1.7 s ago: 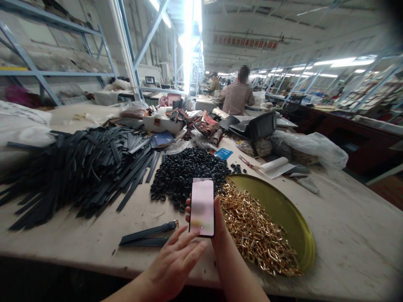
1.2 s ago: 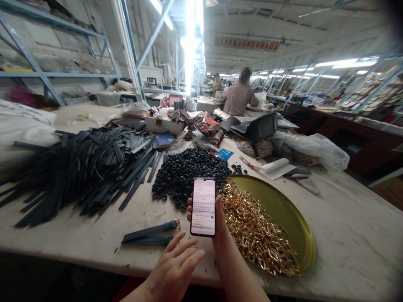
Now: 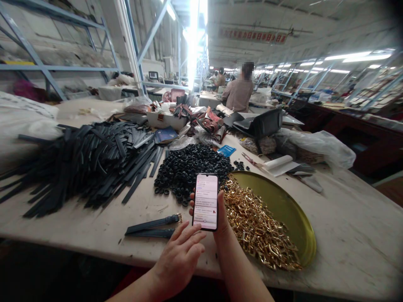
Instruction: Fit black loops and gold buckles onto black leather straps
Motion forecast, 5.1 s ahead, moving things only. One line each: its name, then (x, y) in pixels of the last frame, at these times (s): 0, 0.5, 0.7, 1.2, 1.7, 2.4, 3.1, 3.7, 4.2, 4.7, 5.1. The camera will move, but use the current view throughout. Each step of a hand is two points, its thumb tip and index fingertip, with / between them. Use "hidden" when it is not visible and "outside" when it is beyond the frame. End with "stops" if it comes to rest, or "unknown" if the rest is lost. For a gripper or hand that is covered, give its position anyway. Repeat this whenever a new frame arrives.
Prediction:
left hand: (196, 248)/(205, 254) (194, 249)/(204, 253) (194, 249)/(204, 254) (193, 250)/(204, 252) (192, 222)/(201, 225) (196, 190)/(210, 175) (195, 250)/(208, 244) (198, 244)/(209, 239) (195, 211)/(206, 208) (194, 195)/(205, 193) (196, 191)/(206, 187)

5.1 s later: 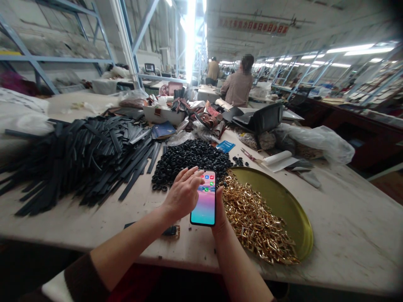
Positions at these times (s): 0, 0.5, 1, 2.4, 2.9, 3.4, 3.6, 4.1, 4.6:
left hand: (194, 188)/(205, 184) (196, 223)/(205, 224) (189, 252)/(199, 257) (193, 245)/(203, 246) (194, 237)/(205, 236) (188, 226)/(199, 225) (187, 215)/(197, 216) (189, 212)/(198, 212) (192, 210)/(202, 209)
right hand: (221, 186)/(199, 183) (221, 186)/(196, 187) (221, 187)/(196, 187) (222, 188)/(197, 187) (222, 187)/(196, 187) (221, 187)/(195, 190) (221, 187)/(196, 189) (220, 187)/(197, 187) (220, 187)/(198, 186)

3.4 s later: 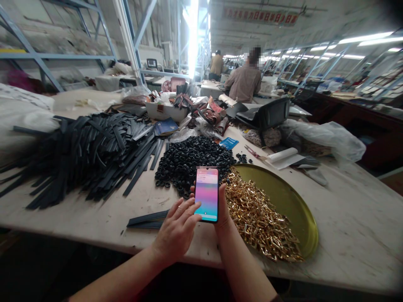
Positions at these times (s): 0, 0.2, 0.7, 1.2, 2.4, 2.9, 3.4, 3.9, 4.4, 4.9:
left hand: (191, 222)/(202, 221) (190, 211)/(199, 212) (192, 208)/(201, 208) (195, 206)/(205, 205) (196, 239)/(203, 245) (194, 245)/(203, 251) (192, 242)/(203, 245) (193, 241)/(204, 244) (196, 241)/(205, 243) (194, 234)/(206, 232)

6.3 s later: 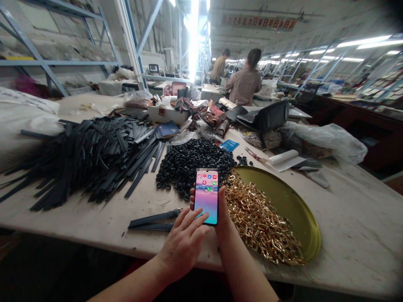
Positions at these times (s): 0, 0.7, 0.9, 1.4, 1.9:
left hand: (199, 233)/(210, 232) (199, 212)/(209, 207) (194, 216)/(205, 212) (190, 218)/(200, 215) (198, 212)/(208, 208)

